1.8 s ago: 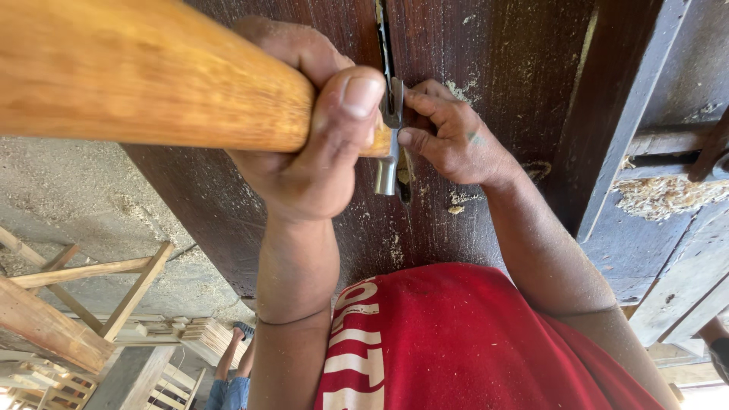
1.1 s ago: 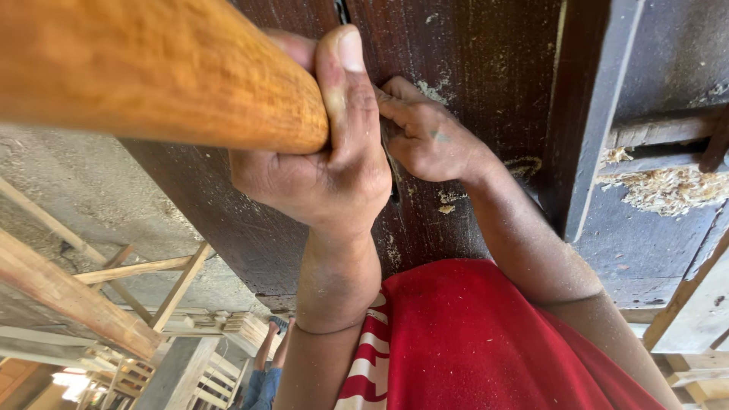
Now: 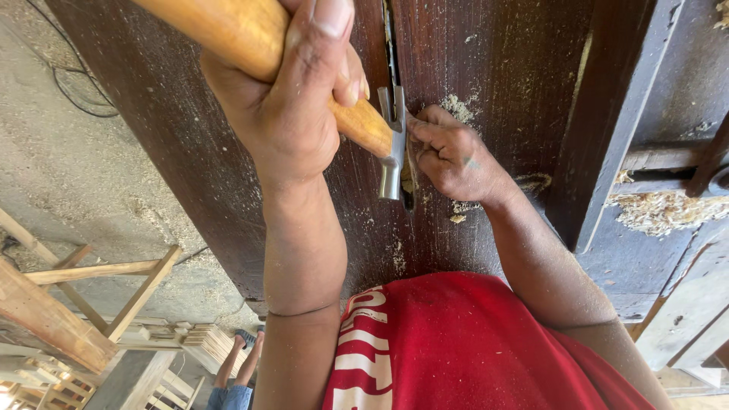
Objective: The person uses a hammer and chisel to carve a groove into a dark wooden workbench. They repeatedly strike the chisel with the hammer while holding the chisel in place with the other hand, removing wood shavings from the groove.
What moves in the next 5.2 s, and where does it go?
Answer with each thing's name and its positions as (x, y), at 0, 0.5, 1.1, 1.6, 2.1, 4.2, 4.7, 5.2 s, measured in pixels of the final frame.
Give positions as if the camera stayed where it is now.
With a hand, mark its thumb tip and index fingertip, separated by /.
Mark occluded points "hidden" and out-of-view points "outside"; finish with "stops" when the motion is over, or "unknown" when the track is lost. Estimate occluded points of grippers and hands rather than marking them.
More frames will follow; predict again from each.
claw hammer with wooden handle: (290, 66) (306, 54) (408, 48) (350, 87) (218, 132) (283, 62) (275, 77) (266, 95)
circular saw blade: (392, 63) (392, 63) (410, 78) (422, 87) (375, 91) (385, 65) (385, 65) (385, 71)
left hand: (324, 18)/(321, 28) outside outside outside (257, 113)/(251, 117) (294, 8)/(299, 38) unknown
right hand: (425, 149)/(398, 128) (405, 151)/(400, 131) (386, 148)/(387, 132) (387, 179)/(382, 96) (352, 169)/(377, 41) (379, 188)/(390, 139) (361, 185)/(385, 132) (364, 169)/(385, 72)

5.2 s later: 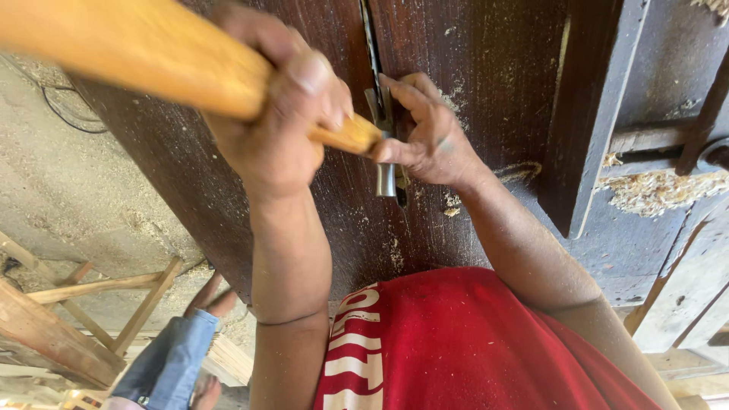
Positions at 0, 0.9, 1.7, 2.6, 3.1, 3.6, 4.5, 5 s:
claw hammer with wooden handle: (251, 89) (282, 93) (338, 67) (390, 35) (211, 121) hidden hidden hidden
circular saw blade: (375, 63) (376, 73) hidden (482, 55) (373, 94) (371, 85) (373, 66) (373, 66)
left hand: (314, 51)/(298, 42) (370, 33)/(347, 38) (414, 13)/outside outside (251, 38)/(240, 56) unknown
right hand: (360, 165)/(376, 66) (384, 182)/(387, 94) (367, 173)/(377, 96) (355, 176)/(362, 81) (343, 171)/(353, 42) (374, 181)/(371, 72) (377, 181)/(372, 89) (362, 175)/(378, 93)

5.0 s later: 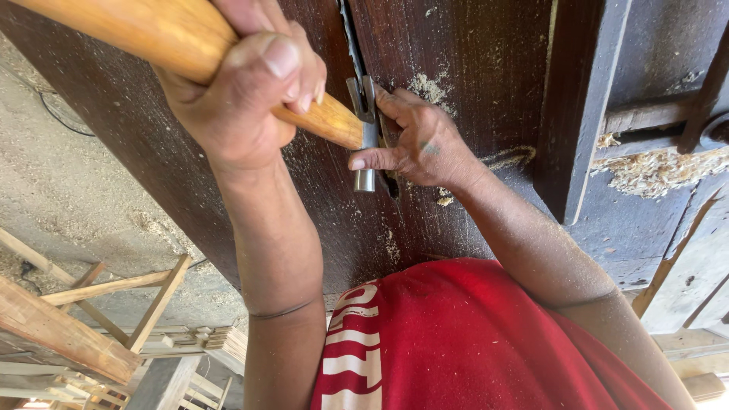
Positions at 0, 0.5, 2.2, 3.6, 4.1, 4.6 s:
claw hammer with wooden handle: hidden (227, 73) hidden (205, 86) (148, 141) (151, 165)
circular saw blade: (355, 57) (356, 57) (356, 47) (358, 61) (350, 68) (372, 73)
right hand: (351, 172)/(365, 86) (337, 160)/(341, 73) (391, 129)/(373, 85) (337, 153)/(338, 62) (313, 154)/outside (383, 168)/(378, 64)

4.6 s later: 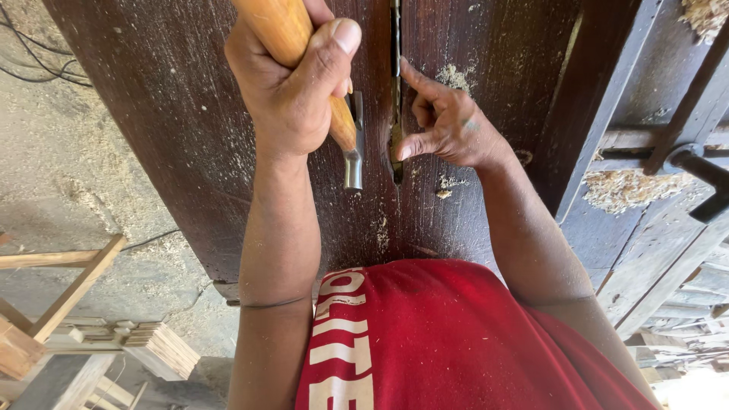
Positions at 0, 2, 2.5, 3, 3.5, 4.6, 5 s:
claw hammer with wooden handle: (302, 59) hidden (346, 10) (243, 82) (278, 79) (386, 2) outside
circular saw blade: (396, 63) hidden (447, 45) (385, 54) (393, 70) (434, 22) (434, 22)
right hand: (396, 154)/(401, 57) (392, 127)/(374, 93) (382, 136)/(383, 46) (348, 123)/outside (389, 174)/(399, 82) (385, 153)/(390, 110) (363, 137)/(393, 106)

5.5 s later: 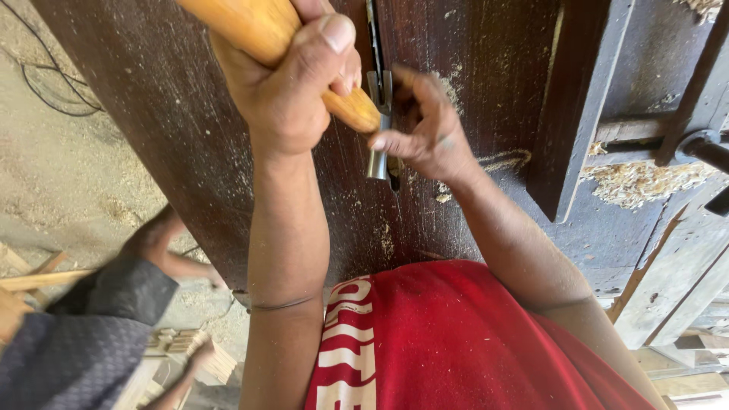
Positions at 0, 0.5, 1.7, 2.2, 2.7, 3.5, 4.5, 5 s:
claw hammer with wooden handle: (307, 51) (316, 69) hidden hidden (304, 57) (246, 78) (374, 39) (408, 9)
circular saw blade: (376, 51) (372, 24) (372, 50) (372, 50) (371, 55) (374, 63) (384, 38) (384, 38)
right hand: (358, 147)/(387, 56) (377, 163)/(371, 65) (370, 168)/(370, 79) (328, 141)/(369, 56) (357, 166)/(386, 44) (379, 178)/(379, 75) (344, 156)/(373, 75) (347, 156)/(371, 70)

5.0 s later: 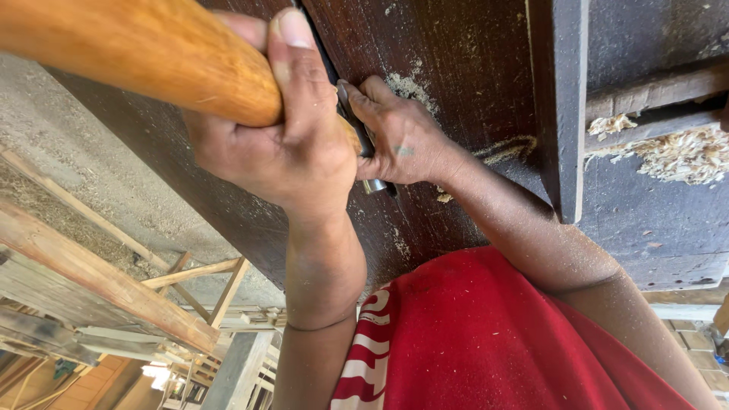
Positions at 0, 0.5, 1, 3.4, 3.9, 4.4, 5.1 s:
claw hammer with wooden handle: (239, 85) (160, 166) (171, 170) hidden (46, 274) (36, 267) (82, 214)
circular saw blade: (323, 55) (310, 79) (249, 119) (184, 177) (94, 231) stops
left hand: outside/(287, 21) (200, 142)/(179, 141) (203, 143)/(198, 147) unknown
right hand: (332, 176)/(345, 78) (325, 193)/(313, 64) (291, 191)/(273, 30) (373, 187)/(361, 94) (378, 188)/(368, 100) (368, 175)/(369, 99) (354, 177)/(370, 117)

